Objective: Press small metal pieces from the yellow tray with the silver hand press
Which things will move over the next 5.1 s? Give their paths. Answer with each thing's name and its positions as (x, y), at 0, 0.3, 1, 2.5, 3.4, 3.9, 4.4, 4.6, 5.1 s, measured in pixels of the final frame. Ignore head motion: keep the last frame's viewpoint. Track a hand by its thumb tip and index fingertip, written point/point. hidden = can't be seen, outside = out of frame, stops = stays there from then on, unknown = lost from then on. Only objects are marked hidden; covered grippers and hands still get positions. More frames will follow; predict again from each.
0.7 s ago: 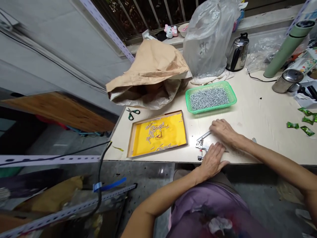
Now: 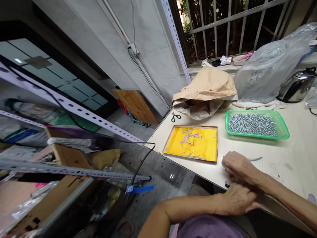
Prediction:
silver hand press: (240, 176) (239, 174) (241, 172) (240, 176) (248, 178) (250, 179) (240, 176) (239, 173) (239, 173)
small metal piece: hidden hidden (226, 171) (229, 180) hidden hidden hidden hidden hidden
left hand: (257, 201)/(257, 190) (197, 145)/(198, 146) (222, 168)/(220, 169) (231, 182)/(226, 186) (246, 185)/(251, 169) (249, 180)/(247, 178) (260, 211)/(263, 193) (264, 216)/(264, 193) (265, 214)/(263, 189)
right hand: (225, 160)/(225, 166) (251, 126)/(249, 127) (258, 184)/(251, 181) (250, 188)/(249, 169) (254, 192)/(253, 171) (256, 179)/(256, 182) (257, 170)/(258, 169) (248, 163)/(247, 164) (221, 169)/(222, 174)

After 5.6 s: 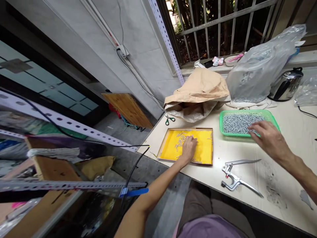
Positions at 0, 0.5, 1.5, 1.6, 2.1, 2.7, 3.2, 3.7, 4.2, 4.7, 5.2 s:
silver hand press: (237, 176) (239, 174) (239, 175) (238, 175) (236, 176) (243, 178) (245, 178) (236, 174) (238, 178) stops
small metal piece: hidden (219, 166) (227, 178) (227, 179) (227, 181) hidden hidden hidden hidden hidden hidden
left hand: (196, 142)/(197, 143) (215, 162)/(213, 162) (232, 184)/(224, 183) (233, 185)/(224, 184) (233, 188)/(223, 186) (246, 189)/(248, 173) (246, 180)/(244, 178) (260, 211)/(262, 194) (262, 215)/(258, 193) (202, 141)/(203, 142) (190, 135)/(192, 137)
right hand: (249, 131)/(246, 131) (252, 187)/(250, 189) (256, 191)/(249, 192) (256, 191)/(249, 192) (248, 192)/(245, 164) (250, 191)/(250, 174) (254, 180)/(254, 182) (254, 162)/(254, 163) (223, 173)/(225, 180) (253, 118)/(249, 118) (255, 148)/(248, 143)

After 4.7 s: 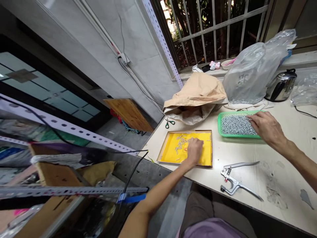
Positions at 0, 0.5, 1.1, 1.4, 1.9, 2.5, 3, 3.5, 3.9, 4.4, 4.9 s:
silver hand press: (236, 178) (236, 178) (236, 177) (236, 177) (235, 178) (236, 178) (238, 180) (244, 183) (241, 178) (236, 175) (233, 177)
left hand: (201, 144)/(203, 145) (190, 138)/(192, 140) (228, 183)/(223, 184) (228, 184)/(222, 187) (230, 190)/(222, 190) (232, 190)/(224, 190) (238, 189)/(237, 181) (243, 188)/(241, 183) (244, 187)/(247, 177) (257, 212)/(256, 192) (207, 170)/(209, 168)
right hand: (248, 120)/(245, 120) (252, 148)/(246, 144) (249, 192)/(246, 186) (251, 192)/(246, 187) (254, 193)/(245, 188) (245, 191)/(244, 163) (249, 188)/(244, 176) (251, 188)/(250, 189) (251, 181)/(250, 175) (228, 180)/(229, 181) (220, 172)/(219, 175)

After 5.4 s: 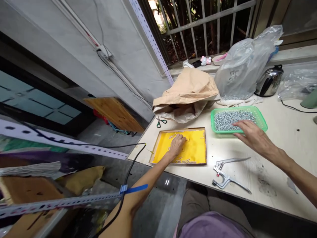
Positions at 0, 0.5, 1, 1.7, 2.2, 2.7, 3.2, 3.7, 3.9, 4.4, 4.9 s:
silver hand press: (227, 174) (228, 171) (229, 170) (229, 170) (228, 171) (227, 173) (235, 173) (235, 170) (231, 171) (227, 169) (226, 172)
left hand: (184, 140)/(185, 142) (220, 176)/(216, 178) (223, 178)/(216, 181) (222, 182)/(217, 182) (222, 182)/(217, 183) (218, 180)/(215, 185) (236, 182)/(239, 166) (238, 174)/(236, 165) (242, 184)/(243, 171) (254, 207)/(250, 183) (208, 165)/(210, 165)
right hand: (234, 131)/(231, 126) (241, 183)/(240, 186) (241, 180)/(241, 185) (243, 183)/(240, 186) (239, 184)/(235, 157) (241, 181)/(241, 170) (244, 183)/(241, 170) (243, 172)/(240, 169) (242, 170)/(241, 164) (219, 176)/(220, 178) (222, 137)/(218, 137)

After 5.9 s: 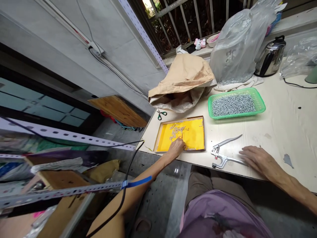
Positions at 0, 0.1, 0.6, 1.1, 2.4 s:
left hand: (183, 146)/(182, 148) (183, 146)/(183, 148) (211, 155)/(208, 157) (218, 159)/(214, 162) (223, 163)/(223, 156)
right hand: (243, 155)/(238, 155) (243, 157)/(238, 157) (240, 161)/(237, 159) (239, 161)/(235, 161) (234, 160)/(234, 151)

